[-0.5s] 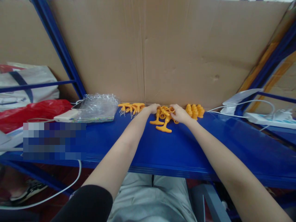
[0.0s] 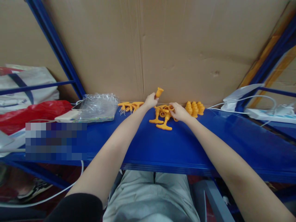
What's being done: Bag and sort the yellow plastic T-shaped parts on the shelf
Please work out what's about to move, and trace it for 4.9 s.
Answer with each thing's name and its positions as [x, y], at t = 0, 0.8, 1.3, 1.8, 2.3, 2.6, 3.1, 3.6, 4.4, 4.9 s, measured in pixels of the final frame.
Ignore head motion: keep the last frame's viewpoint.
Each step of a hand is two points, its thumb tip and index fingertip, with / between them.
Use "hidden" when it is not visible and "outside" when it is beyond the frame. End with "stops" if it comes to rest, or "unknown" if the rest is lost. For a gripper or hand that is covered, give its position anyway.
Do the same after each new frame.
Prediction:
yellow T-handle with metal corkscrew: [155, 98] [155, 104] [159, 107] [159, 108] [159, 108] [157, 108] [156, 109] [155, 108] [149, 102] [147, 107]
yellow plastic corkscrew sleeve: [159, 93] [162, 103] [163, 106] [163, 108] [162, 107] [162, 107] [162, 108] [170, 103] [204, 115] [201, 114]
left hand: [157, 99]/[157, 98] [153, 107]/[156, 107] [156, 110]/[158, 110] [157, 110]/[157, 113] [157, 110]/[157, 113] [159, 109]/[157, 113] [159, 110]/[157, 114] [156, 108]/[157, 112] [147, 104]/[151, 104] [143, 106]/[150, 105]
right hand: [171, 110]/[167, 104] [164, 104]/[162, 99] [162, 109]/[159, 106] [163, 109]/[160, 107] [163, 108]/[161, 107] [165, 106]/[161, 107] [163, 110]/[160, 107] [173, 102]/[169, 101] [201, 113]/[204, 109] [201, 113]/[202, 109]

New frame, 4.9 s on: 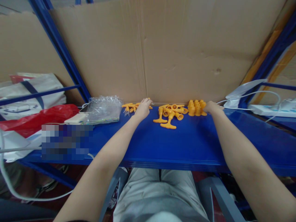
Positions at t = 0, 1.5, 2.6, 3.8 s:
yellow T-handle with metal corkscrew: [160, 121] [160, 121] [160, 121] [163, 109]
yellow plastic corkscrew sleeve: [160, 111] [160, 111] [160, 111] [167, 109]
left hand: [146, 106]/[153, 105] [150, 113]/[153, 113] [160, 117]/[158, 118] [163, 110]/[163, 109]
right hand: [204, 111]/[205, 107] [189, 99]/[188, 102] [174, 109]/[173, 105] [169, 107]/[164, 107]

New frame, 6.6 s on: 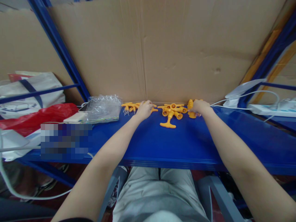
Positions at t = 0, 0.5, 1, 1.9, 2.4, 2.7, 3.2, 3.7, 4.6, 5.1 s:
yellow T-handle with metal corkscrew: hidden hidden hidden hidden [161, 99] [161, 104] [162, 105] [160, 107] [160, 107] [154, 104]
yellow plastic corkscrew sleeve: hidden hidden hidden [175, 107] [170, 100] [168, 103] [165, 105] [164, 106] [166, 106] [185, 93]
left hand: [151, 107]/[155, 107] [154, 115]/[153, 109] [153, 115]/[151, 109] [152, 112]/[150, 108] [153, 107]/[155, 100] [160, 108]/[163, 103] [159, 107]/[161, 107] [161, 108]/[162, 110] [163, 106]/[163, 110] [158, 102]/[156, 107]

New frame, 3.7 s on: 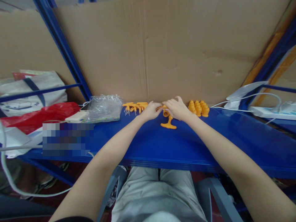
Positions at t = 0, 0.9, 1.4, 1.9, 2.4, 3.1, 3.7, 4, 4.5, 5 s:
yellow T-handle with metal corkscrew: [161, 107] [161, 108] [155, 104] [148, 104] [150, 102] [148, 106] [150, 106] [150, 106] hidden hidden
yellow plastic corkscrew sleeve: [165, 107] [167, 106] [186, 94] [204, 103] [205, 112] [204, 113] [205, 110] stops
left hand: [162, 108]/[163, 111] [164, 107]/[163, 110] [159, 103]/[157, 108] [148, 105]/[149, 105] [151, 109]/[155, 109] [151, 113]/[153, 113] [151, 111]/[151, 109] [150, 111]/[151, 110] [151, 112]/[153, 109] [156, 106]/[159, 102]
right hand: [166, 108]/[163, 105] [168, 106]/[165, 106] [185, 95]/[183, 92] [197, 104]/[203, 103] [200, 111]/[198, 111] [199, 109]/[198, 107] [178, 110]/[176, 108] stops

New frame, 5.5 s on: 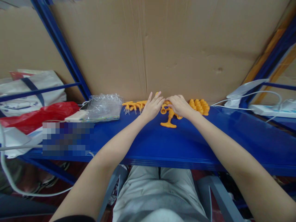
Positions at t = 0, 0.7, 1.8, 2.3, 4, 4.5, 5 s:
yellow T-handle with metal corkscrew: [163, 101] [162, 105] [161, 106] [164, 107] [149, 102] [149, 102] [150, 99]
yellow plastic corkscrew sleeve: [168, 102] [166, 105] [166, 105] [167, 107] hidden hidden [207, 112]
left hand: [160, 104]/[165, 100] [161, 107]/[161, 108] [166, 106]/[162, 111] [163, 109]/[163, 111] [151, 103]/[153, 101] [151, 104]/[153, 102] [150, 108]/[155, 107]

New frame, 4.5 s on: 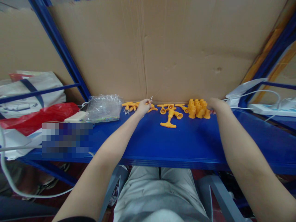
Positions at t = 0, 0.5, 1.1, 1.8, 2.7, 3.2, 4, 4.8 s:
yellow T-shaped corkscrew with sleeve: [172, 107] [172, 107] [172, 107] [172, 107] [177, 99] [171, 99] [163, 101] [165, 105]
left hand: [151, 104]/[152, 102] [150, 108]/[154, 107] [150, 112]/[155, 110] [152, 110]/[153, 106] [154, 111]/[157, 111] [155, 113]/[157, 111] [158, 104]/[161, 102] [162, 107]/[162, 108]

